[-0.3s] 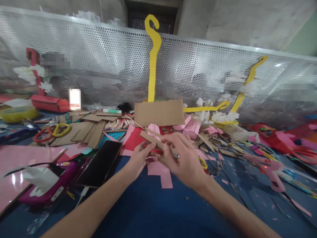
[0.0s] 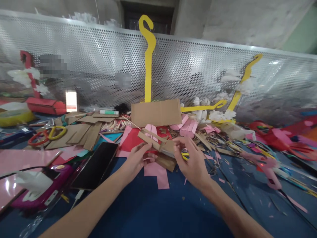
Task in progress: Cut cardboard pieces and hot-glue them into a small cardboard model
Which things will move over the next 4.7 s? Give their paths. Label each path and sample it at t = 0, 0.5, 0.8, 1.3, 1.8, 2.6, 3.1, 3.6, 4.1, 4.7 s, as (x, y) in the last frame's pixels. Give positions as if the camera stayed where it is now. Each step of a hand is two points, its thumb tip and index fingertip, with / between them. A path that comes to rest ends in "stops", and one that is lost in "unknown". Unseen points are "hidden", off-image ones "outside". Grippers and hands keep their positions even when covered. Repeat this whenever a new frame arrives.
small brown cardboard model: (151, 140) (158, 144) (159, 145) (160, 145) (160, 145) (160, 146) (160, 145) (159, 145) (161, 147) (170, 141)
black smartphone: (96, 165) (96, 165) (96, 165) (96, 165) (96, 165) (96, 165) (96, 165) (96, 165) (96, 165) (104, 158)
left hand: (155, 144)/(152, 146) (160, 148)/(159, 150) (162, 149)/(160, 152) (161, 149)/(160, 153) (161, 149)/(158, 153) (160, 149)/(158, 154) (160, 149)/(158, 153) (160, 148)/(158, 151) (163, 153)/(162, 149) (112, 163)/(99, 158)
right hand: (177, 148)/(173, 145) (178, 151)/(174, 149) (179, 150)/(175, 151) (178, 151)/(175, 152) (178, 153)/(174, 155) (179, 152)/(175, 154) (179, 153)/(174, 154) (177, 155)/(174, 152) (168, 157)/(167, 147) (176, 149)/(176, 145)

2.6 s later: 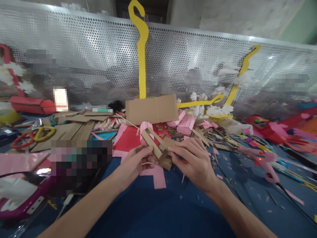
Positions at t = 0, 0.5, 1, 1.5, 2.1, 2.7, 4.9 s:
small brown cardboard model: (155, 143) (155, 143) (154, 143) (156, 144) (165, 138) (165, 139) (165, 141)
black smartphone: (88, 167) (88, 167) (88, 167) (88, 167) (94, 158) (75, 156) (89, 159)
left hand: (155, 147)/(153, 152) (155, 147)/(153, 151) (154, 147)/(153, 150) (158, 151)/(157, 147) (105, 164)/(90, 158) (83, 144)/(89, 152) (125, 159)/(119, 141)
right hand: (174, 150)/(171, 152) (175, 150)/(170, 152) (173, 153)/(169, 150) (163, 155)/(163, 144) (172, 147)/(172, 142) (172, 148)/(171, 142) (173, 149)/(172, 143)

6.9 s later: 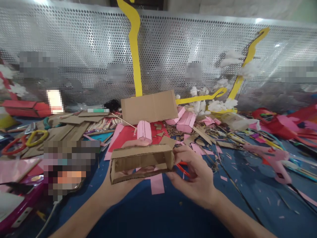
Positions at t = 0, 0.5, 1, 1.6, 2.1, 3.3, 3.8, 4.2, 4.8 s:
small brown cardboard model: (142, 163) (140, 165) (142, 159) (158, 141) (157, 144) (158, 143) (157, 143) (152, 158) (158, 162)
right hand: (169, 169)/(174, 170) (167, 173)/(171, 170) (166, 171)/(170, 143) (174, 146)/(173, 136) (172, 147)/(171, 136) (174, 145)/(172, 134) (174, 146)/(172, 136) (169, 155)/(164, 143) (169, 150)/(166, 142)

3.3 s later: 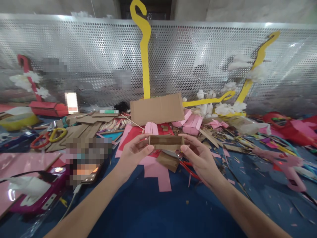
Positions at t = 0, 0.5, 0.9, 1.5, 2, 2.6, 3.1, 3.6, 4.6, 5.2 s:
small brown cardboard model: (166, 143) (166, 143) (161, 156) (166, 161) (166, 160) (165, 160) (164, 160) (164, 159) (165, 161) (166, 162)
left hand: (154, 146)/(151, 135) (149, 140)/(153, 137) (150, 145)/(160, 158) (165, 165)/(166, 148) (166, 164)/(164, 144) (166, 167)/(163, 146) (165, 167)/(163, 149) (163, 166)/(162, 149) (166, 170)/(165, 151) (166, 171)/(167, 152)
right hand: (182, 146)/(179, 135) (182, 146)/(179, 137) (177, 154)/(172, 143) (177, 150)/(174, 143) (174, 156)/(173, 156) (172, 158)/(171, 156) (178, 161)/(171, 157) (178, 161)/(174, 158) (179, 162)/(175, 162) (181, 163)/(178, 165)

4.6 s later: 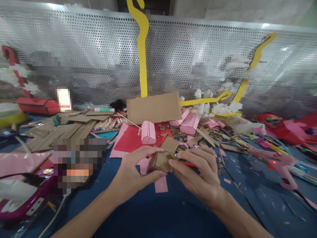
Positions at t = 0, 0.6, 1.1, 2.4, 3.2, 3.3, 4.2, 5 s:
small brown cardboard model: (161, 162) (162, 163) (162, 162) (157, 156) (162, 162) (160, 158) (161, 164) (156, 157)
left hand: (162, 171)/(162, 151) (163, 172)/(164, 152) (163, 173)/(163, 153) (158, 161)/(155, 146) (161, 169)/(163, 153) (161, 163)/(159, 144) (158, 153)/(153, 148) (146, 144)/(151, 142)
right hand: (177, 163)/(172, 163) (178, 163)/(175, 166) (178, 162)/(173, 164) (195, 147)/(186, 143) (176, 154)/(168, 158) (179, 150)/(168, 151) (169, 159)/(167, 159) (193, 138)/(193, 158)

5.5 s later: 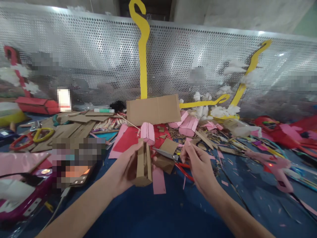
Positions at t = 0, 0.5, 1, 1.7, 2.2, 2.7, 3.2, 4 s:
small brown cardboard model: (144, 163) (143, 161) (141, 168) (142, 169) (140, 180) (141, 181) (143, 180) (149, 161)
scissors with red and yellow handles: (182, 161) (181, 160) (182, 157) (185, 165) (179, 170) (178, 171) (180, 166) (186, 155)
left hand: (144, 141)/(151, 147) (142, 146)/(148, 144) (148, 148)/(150, 153) (153, 150)/(154, 156) (157, 158)/(158, 163) (159, 167)/(158, 163) (159, 158)/(159, 164) (152, 157)/(158, 155)
right hand: (186, 142)/(183, 157) (182, 156)/(178, 155) (185, 164)/(184, 157) (185, 180)/(182, 157) (177, 185)/(176, 165) (176, 187)/(183, 173) (175, 175)/(186, 168) (179, 162)/(181, 156)

